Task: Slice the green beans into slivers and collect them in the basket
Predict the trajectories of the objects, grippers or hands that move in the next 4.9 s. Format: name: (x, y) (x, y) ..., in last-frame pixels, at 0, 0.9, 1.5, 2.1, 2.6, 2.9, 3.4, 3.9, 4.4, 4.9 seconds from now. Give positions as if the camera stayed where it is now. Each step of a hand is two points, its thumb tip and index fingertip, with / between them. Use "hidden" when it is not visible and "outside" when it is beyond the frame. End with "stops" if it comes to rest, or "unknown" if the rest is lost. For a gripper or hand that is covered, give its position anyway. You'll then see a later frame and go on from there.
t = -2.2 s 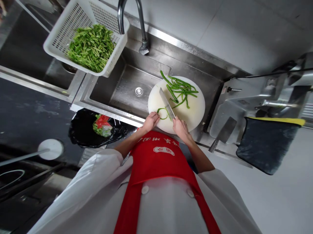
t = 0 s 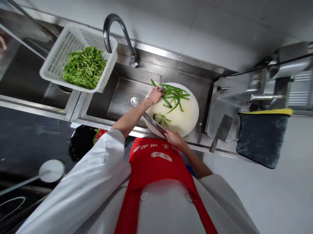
steel cleaver: (154, 124) (164, 127) (152, 122) (153, 122) (153, 120) (155, 118) (154, 120) (166, 124) (166, 129) (163, 125)
hooked green bean: hidden (150, 115) hidden hidden hidden (149, 120) (150, 124) (151, 113) stops
left hand: (162, 92)/(164, 94) (146, 126)/(146, 123) (128, 127)/(129, 127) (130, 129)/(132, 129) (130, 127)/(132, 127) (128, 128)/(130, 127) (132, 123)/(135, 123) (154, 123)/(156, 122) (159, 125)/(161, 124) (158, 125)/(160, 124)
right hand: (166, 134)/(167, 134) (168, 148)/(170, 136) (150, 141)/(155, 132) (151, 140)/(156, 132) (149, 139)/(155, 131) (151, 138)/(156, 131) (152, 138)/(158, 130) (169, 143)/(168, 140) (173, 144)/(174, 145) (170, 142)/(171, 143)

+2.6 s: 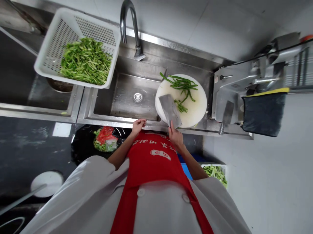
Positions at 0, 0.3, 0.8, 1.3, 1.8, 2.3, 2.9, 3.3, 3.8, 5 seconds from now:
steel cleaver: (170, 110) (171, 108) (172, 110) (183, 113) (183, 117) (180, 114) (180, 113) (177, 113) (184, 115) (179, 108)
hooked green bean: hidden (164, 111) (167, 114) (167, 104) (168, 104) (167, 103) (167, 101) (167, 100) (169, 102) (173, 105)
left hand: (146, 120)/(147, 120) (145, 121)/(145, 121) (150, 115)/(151, 115) (171, 113)/(172, 112) (176, 114)/(177, 114) (175, 114)/(176, 114) (171, 109)/(172, 109) (171, 109)/(172, 110) (167, 106)/(170, 106) (173, 108)/(174, 109)
right hand: (169, 129)/(172, 121) (170, 128)/(173, 120) (173, 127)/(176, 119) (189, 129)/(186, 128) (193, 130)/(192, 132) (190, 128)/(189, 130) (189, 127)/(188, 129) (186, 125)/(185, 128) (193, 128)/(192, 132) (188, 119)/(188, 122)

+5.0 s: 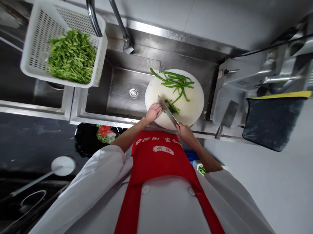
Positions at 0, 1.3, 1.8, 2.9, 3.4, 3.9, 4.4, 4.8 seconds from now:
steel cleaver: (167, 111) (165, 108) (158, 103) (158, 103) (158, 115) (174, 108) (166, 113) (162, 112)
long green bean: hidden hidden hidden hidden (182, 94) (174, 89) (153, 108) (149, 108)
left hand: (162, 111)/(163, 111) (157, 111)/(159, 110) (159, 111)/(160, 111) (156, 110)/(157, 110) (179, 101)/(179, 100) (163, 95)/(162, 98) (147, 107)/(146, 105) (143, 107)/(142, 107)
right hand: (175, 124)/(176, 126) (177, 120)/(178, 123) (168, 119)/(170, 120) (169, 117)/(170, 119) (170, 127)/(170, 129) (182, 121)/(181, 125) (168, 134)/(171, 121) (163, 135)/(165, 124)

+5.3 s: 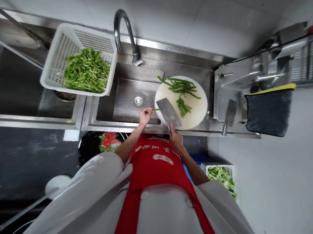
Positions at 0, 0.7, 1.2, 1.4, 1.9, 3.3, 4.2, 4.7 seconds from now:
steel cleaver: (168, 113) (169, 115) (183, 113) (180, 115) (176, 107) (176, 110) (170, 104) (168, 104)
long green bean: (157, 109) (158, 108) (169, 109) stops
left hand: (153, 109)/(152, 110) (146, 106)/(146, 108) (168, 112)/(170, 111) (173, 112)/(174, 111) (174, 111)/(174, 111) (173, 113)/(173, 112) (169, 111)/(169, 111) (168, 112)/(170, 111)
right hand: (172, 135)/(173, 124) (174, 135)/(174, 124) (187, 130)/(186, 123) (188, 130)/(186, 127) (187, 123)/(187, 125) (186, 122)/(186, 123) (181, 118)/(180, 119) (180, 118)/(180, 120)

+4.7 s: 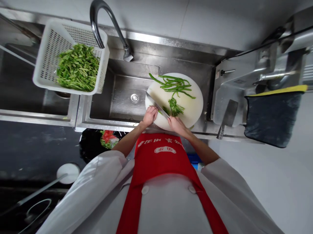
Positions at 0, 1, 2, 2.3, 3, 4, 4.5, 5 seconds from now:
steel cleaver: (156, 105) (153, 103) (160, 104) (160, 121) (174, 113) (160, 118) (169, 117) (173, 116)
wavy green bean: hidden hidden hidden hidden (159, 113) (147, 119) (152, 109) (161, 110)
left hand: (158, 112)/(160, 111) (154, 112)/(156, 111) (154, 104)/(154, 104) (179, 86)/(178, 88) (150, 117)/(148, 116) (144, 124)/(143, 123) (140, 105)/(144, 104) (154, 106)/(158, 105)
right hand: (168, 120)/(169, 121) (165, 118)/(166, 120) (170, 118)/(171, 121) (170, 129)/(171, 130) (180, 130)/(178, 121) (161, 139)/(164, 128) (171, 135)/(174, 126) (178, 133)/(176, 125)

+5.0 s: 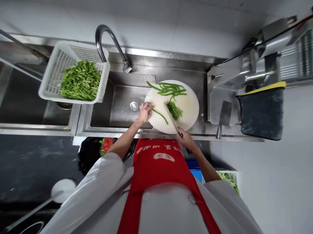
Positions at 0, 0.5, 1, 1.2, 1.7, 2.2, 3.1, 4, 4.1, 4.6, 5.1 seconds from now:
steel cleaver: (171, 118) (169, 117) (166, 115) (164, 113) (168, 113) (169, 115) (164, 114) (161, 114) (159, 112) (160, 111) (155, 108)
left hand: (153, 111)/(156, 109) (163, 120)/(164, 119) (163, 120)/(165, 120) (163, 120)/(164, 120) (158, 116)/(160, 116) (156, 116)/(158, 116) (163, 119)/(164, 119) (160, 119)/(162, 118) (160, 119)/(162, 118) (156, 116)/(158, 116) (155, 116)/(157, 115)
right hand: (178, 134)/(175, 126) (177, 131)/(177, 131) (173, 128)/(174, 128) (171, 127)/(172, 127) (174, 127)/(175, 128) (176, 126)/(177, 127) (173, 127)/(174, 127) (172, 126)/(173, 126) (170, 124)/(171, 124) (170, 122)/(171, 122) (165, 120)/(166, 120)

